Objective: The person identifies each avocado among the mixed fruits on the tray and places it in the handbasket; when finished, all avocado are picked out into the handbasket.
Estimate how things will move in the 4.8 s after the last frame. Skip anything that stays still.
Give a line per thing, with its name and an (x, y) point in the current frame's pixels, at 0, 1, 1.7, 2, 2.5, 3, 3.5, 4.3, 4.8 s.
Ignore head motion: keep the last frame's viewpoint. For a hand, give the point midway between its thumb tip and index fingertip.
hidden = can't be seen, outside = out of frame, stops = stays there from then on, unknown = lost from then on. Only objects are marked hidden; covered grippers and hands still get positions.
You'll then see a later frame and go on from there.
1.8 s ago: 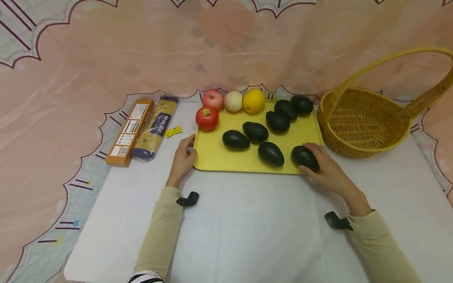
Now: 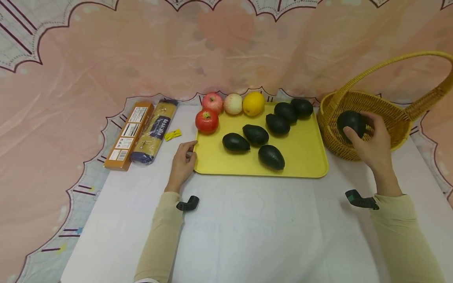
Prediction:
dark green avocado: (351, 125) (340, 132) (338, 129) stops
dark green avocado: (271, 157) (271, 157) (271, 157) (271, 157) (271, 157) (272, 157) (272, 156) (296, 139) (315, 129)
right hand: (348, 120) (336, 125) (335, 120) (330, 119) (300, 133) (268, 150) (264, 154) (290, 137) (313, 126)

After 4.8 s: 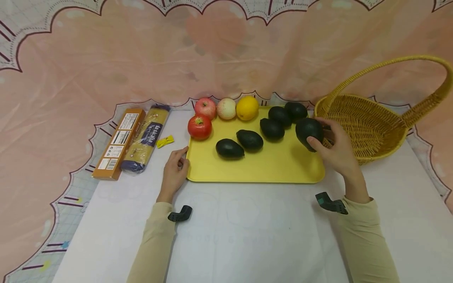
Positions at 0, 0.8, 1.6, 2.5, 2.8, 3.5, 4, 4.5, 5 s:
dark green avocado: (309, 134) (350, 127) (354, 140) (352, 146) stops
right hand: (307, 130) (351, 120) (355, 131) (349, 139) (349, 136) (336, 128) (294, 135) (257, 144) (242, 139)

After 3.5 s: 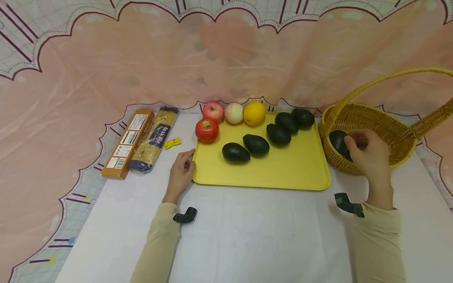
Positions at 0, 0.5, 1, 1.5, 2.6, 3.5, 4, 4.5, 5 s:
dark green avocado: (256, 145) (256, 145) (256, 145) (255, 145) (273, 138) (305, 137) (323, 137) (344, 136) (362, 135)
right hand: (344, 135) (301, 141) (264, 148) (249, 143) (266, 138) (298, 135) (317, 134) (338, 132) (358, 132)

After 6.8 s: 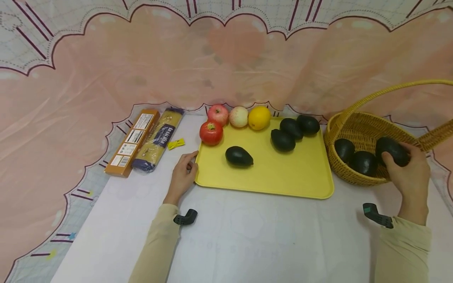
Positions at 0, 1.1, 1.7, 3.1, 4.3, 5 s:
dark green avocado: (392, 152) (382, 155) (380, 158) (385, 161) stops
right hand: (391, 149) (380, 151) (378, 152) (318, 147) (232, 152) (235, 159)

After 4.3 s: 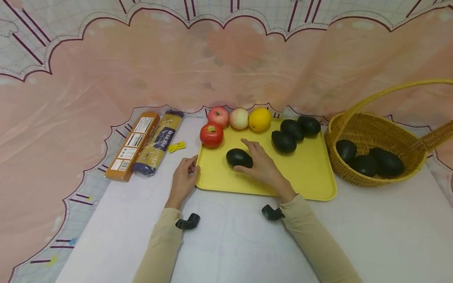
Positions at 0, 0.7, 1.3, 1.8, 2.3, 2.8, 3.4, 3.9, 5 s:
dark green avocado: (239, 159) (242, 162) (264, 152) (297, 139) (331, 137) (360, 136) (370, 134) (370, 135) (364, 139)
right hand: (233, 154) (236, 161) (259, 152) (294, 139) (330, 136) (359, 134) (369, 131) (370, 127) (358, 135)

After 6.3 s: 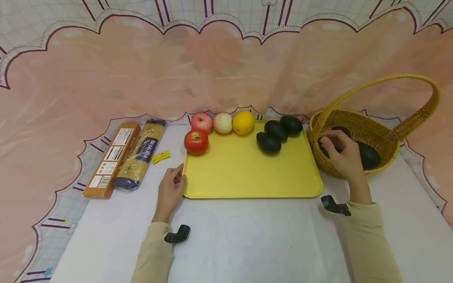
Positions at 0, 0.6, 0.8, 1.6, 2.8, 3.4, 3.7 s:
dark green avocado: (268, 143) (268, 143) (268, 143) (268, 142) (274, 147) (291, 145) (297, 144)
right hand: (317, 138) (289, 147) (282, 147) (262, 143) (268, 146) (285, 145) (292, 145)

